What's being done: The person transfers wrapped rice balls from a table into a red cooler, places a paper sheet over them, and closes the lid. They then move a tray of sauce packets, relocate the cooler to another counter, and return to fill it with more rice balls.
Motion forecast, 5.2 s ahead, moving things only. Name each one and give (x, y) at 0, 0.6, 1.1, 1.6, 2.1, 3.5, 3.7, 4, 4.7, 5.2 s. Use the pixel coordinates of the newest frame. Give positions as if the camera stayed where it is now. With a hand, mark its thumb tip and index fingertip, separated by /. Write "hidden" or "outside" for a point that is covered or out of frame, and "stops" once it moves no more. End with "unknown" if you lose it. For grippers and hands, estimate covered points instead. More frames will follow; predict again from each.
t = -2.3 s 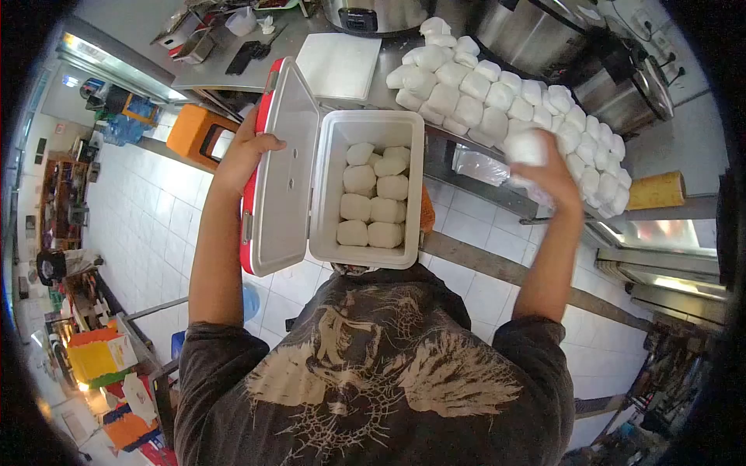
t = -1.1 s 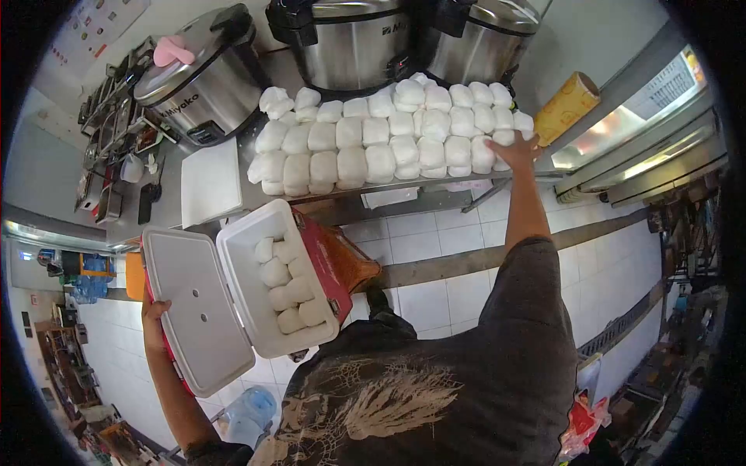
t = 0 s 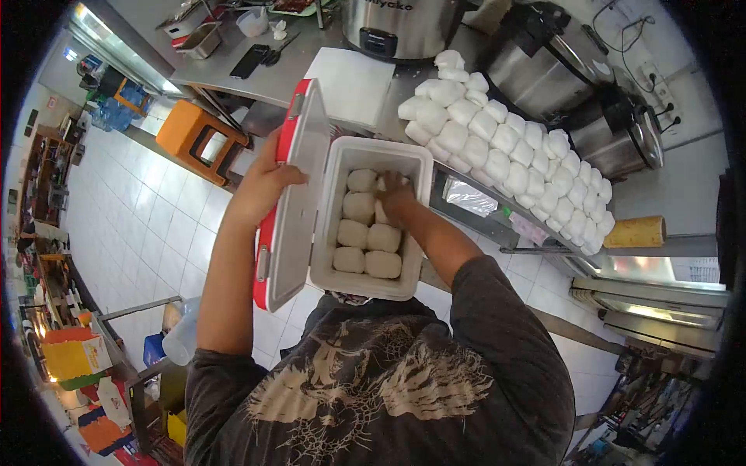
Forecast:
red cooler's hinged lid: (291, 196) (300, 200) (326, 210) (335, 204) (303, 201) (283, 206) (297, 208) (318, 210) (340, 203) (317, 203)
white wrapped rice balls: hidden (600, 213) (600, 213) (583, 199) (590, 196) (358, 215) (358, 207) stops
white wrapped rice balls: hidden hidden hidden hidden hidden hidden (603, 215) (603, 215) (601, 211) (592, 200)
left hand: (302, 177)/(293, 128) (280, 176)/(281, 128) (308, 188)/(310, 135) (323, 186)/(310, 133) (301, 177)/(290, 132) (273, 179)/(279, 132) (275, 185)/(282, 132) (297, 189)/(301, 138) (328, 192)/(316, 132) (317, 188)/(301, 133)
right hand: (396, 223)/(377, 191) (375, 217)/(380, 188) (522, 179)/(534, 173) (566, 187)/(584, 182) (586, 191)/(604, 181) (349, 246)/(343, 215) (378, 228)/(383, 203) (556, 182)/(574, 188) (586, 192)/(600, 199) (575, 196)/(591, 190)

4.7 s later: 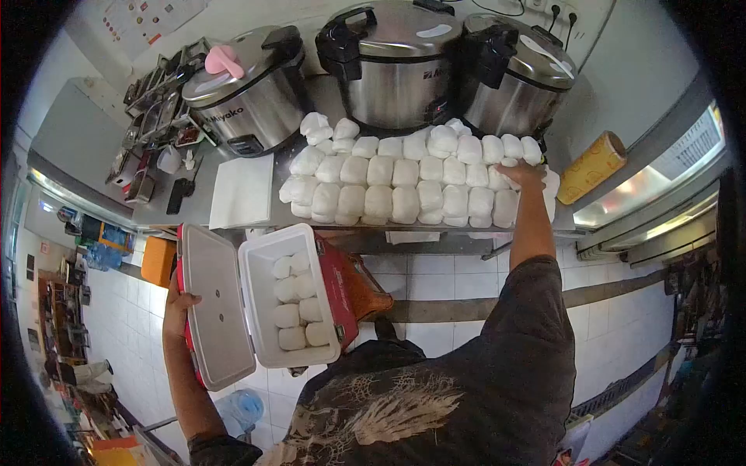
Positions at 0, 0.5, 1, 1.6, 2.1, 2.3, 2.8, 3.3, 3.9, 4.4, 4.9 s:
red cooler's hinged lid: (214, 305) (204, 309) (192, 312) (185, 311) (199, 310) (204, 310) (218, 308) (215, 308) (200, 310) (189, 314) (209, 312)
white wrapped rice balls: (522, 177) (513, 171) (294, 229) (279, 270) (288, 267) (288, 267) (288, 267) (288, 267) (288, 267) hidden hidden
white wrapped rice balls: hidden hidden hidden hidden (527, 211) (527, 211) (534, 207) (544, 214) (400, 260) (303, 308) (308, 305)
left hand: (194, 303)/(187, 262) (193, 301)/(182, 265) (186, 299)/(179, 264) (181, 300)/(174, 267) (177, 304)/(176, 268) (177, 306)/(178, 267) (194, 303)/(189, 264) (189, 303)/(184, 264) (189, 299)/(181, 265) (179, 299)/(175, 267) (182, 303)/(183, 268)
right hand: (496, 169)/(524, 163) (491, 178)/(513, 160) (296, 261)/(293, 222) (277, 303)/(268, 279) (455, 214)/(480, 204) (511, 205)/(539, 196) (519, 211)/(539, 192) (547, 208)/(551, 201) (406, 285)/(405, 238) (309, 328)/(294, 315) (410, 247)/(424, 220)

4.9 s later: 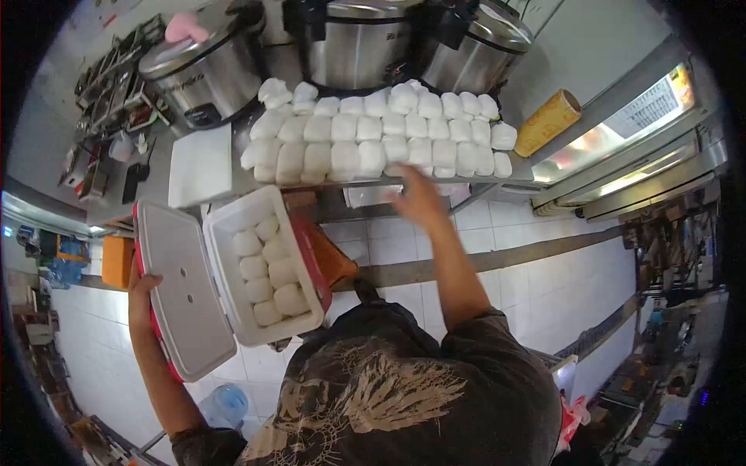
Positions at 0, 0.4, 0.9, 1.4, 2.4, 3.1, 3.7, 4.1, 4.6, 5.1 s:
red cooler's hinged lid: (184, 289) (195, 284) (192, 282) (186, 281) (161, 296) (196, 273) (201, 271) (200, 271) (177, 289) (168, 305)
white wrapped rice balls: (504, 136) (501, 131) (511, 161) (509, 172) (266, 235) stops
white wrapped rice balls: hidden hidden hidden hidden hidden (483, 161) (483, 158) (490, 160) (450, 185) (250, 280)
left hand: (155, 282)/(151, 244) (164, 278)/(157, 241) (160, 277)/(149, 250) (168, 275)/(152, 243) (155, 279)/(141, 242) (171, 273)/(160, 232) (179, 267)/(160, 234) (177, 270)/(160, 236) (169, 270)/(156, 239) (159, 282)/(147, 248)
right hand: (386, 193)/(397, 166) (495, 132)/(511, 122) (501, 158)/(508, 151) (506, 174)/(505, 155) (279, 258)/(248, 241) (496, 140)/(505, 122) (481, 162)/(491, 146) (481, 165)/(497, 149) (464, 198)/(451, 176) (266, 324)/(240, 299)

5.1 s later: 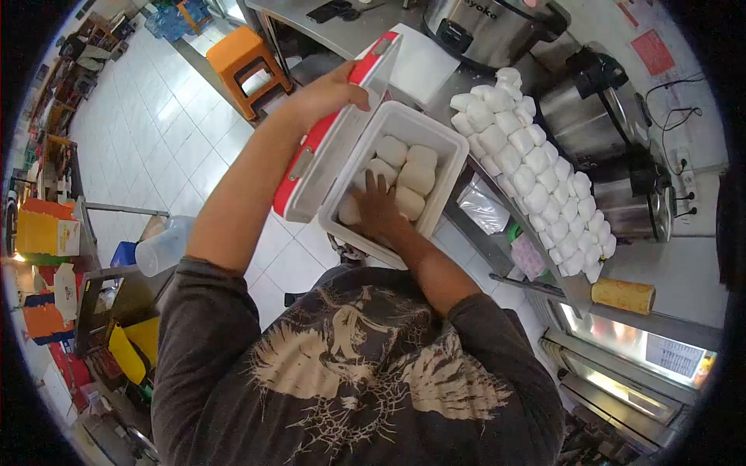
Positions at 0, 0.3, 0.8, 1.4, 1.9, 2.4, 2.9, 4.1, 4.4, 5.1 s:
red cooler's hinged lid: (336, 128) (344, 132) (387, 137) (415, 139) (360, 122) (347, 126) (357, 122) (387, 131) (361, 127) (346, 129)
white wrapped rice balls: (570, 258) (570, 258) (570, 258) (571, 264) (588, 276) (385, 156) (401, 132) (401, 142) stops
white wrapped rice balls: (565, 244) (565, 244) (565, 244) (565, 244) (565, 244) hidden hidden (565, 246) (566, 254) (409, 210)
left hand: (367, 105)/(370, 69) (367, 108)/(374, 65) (384, 111)/(391, 71) (417, 121)/(411, 76) (373, 105)/(371, 65) (373, 109)/(373, 67) (388, 110)/(392, 67) (382, 109)/(387, 71) (354, 103)/(355, 62) (372, 104)/(372, 64)
right hand: (356, 225)/(356, 186) (372, 219)/(371, 184) (573, 241)/(585, 247) (576, 256)/(575, 259) (593, 277)/(593, 272) (382, 170)/(384, 141) (394, 143)/(410, 120) (566, 234)/(568, 245) (571, 247)/(569, 244) (416, 226)/(402, 183)

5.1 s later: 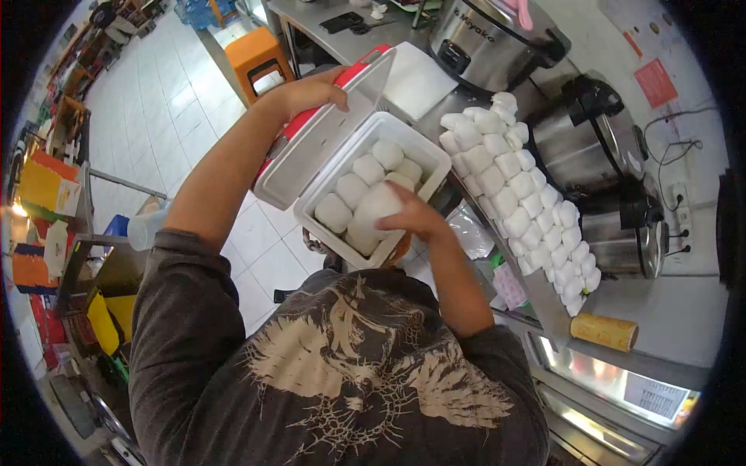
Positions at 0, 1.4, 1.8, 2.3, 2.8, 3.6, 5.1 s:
red cooler's hinged lid: (324, 128) (356, 128) (358, 129) (340, 126) (329, 128) (348, 127) (320, 125)
white wrapped rice balls: hidden (538, 255) (530, 259) (519, 227) (394, 179) (397, 190) (397, 190)
white wrapped rice balls: (528, 238) (528, 238) (528, 238) hidden hidden (530, 220) (322, 198)
right hand: (378, 226)/(374, 187) (536, 248)/(547, 255) (532, 248)/(543, 260) (520, 234)/(530, 216) (388, 180)/(395, 154) (521, 204)/(540, 209) (315, 211)/(321, 184)

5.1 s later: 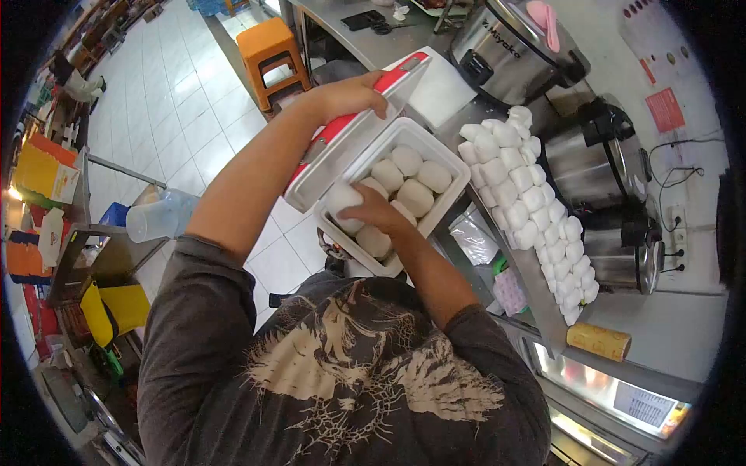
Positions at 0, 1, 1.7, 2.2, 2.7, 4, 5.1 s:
red cooler's hinged lid: (356, 130) (355, 129) (385, 132) (371, 128) (358, 126) (372, 132) (388, 139)
white wrapped rice balls: (345, 203) (367, 196) (367, 196) (367, 196) (367, 196) hidden hidden
white wrapped rice balls: hidden hidden (524, 232) (525, 236) (520, 220) (441, 174) (454, 185)
left hand: (384, 113)/(393, 82) (377, 110)/(390, 73) (390, 116)/(394, 78) (380, 110)/(389, 76) (377, 107)/(387, 76) (393, 120)/(401, 83) (396, 130)/(381, 108)
right hand: (340, 217)/(343, 188) (383, 187)/(400, 170) (521, 222)/(527, 226) (525, 225)/(535, 231) (517, 216)/(536, 219) (444, 169)/(451, 159) (507, 224)/(524, 221)

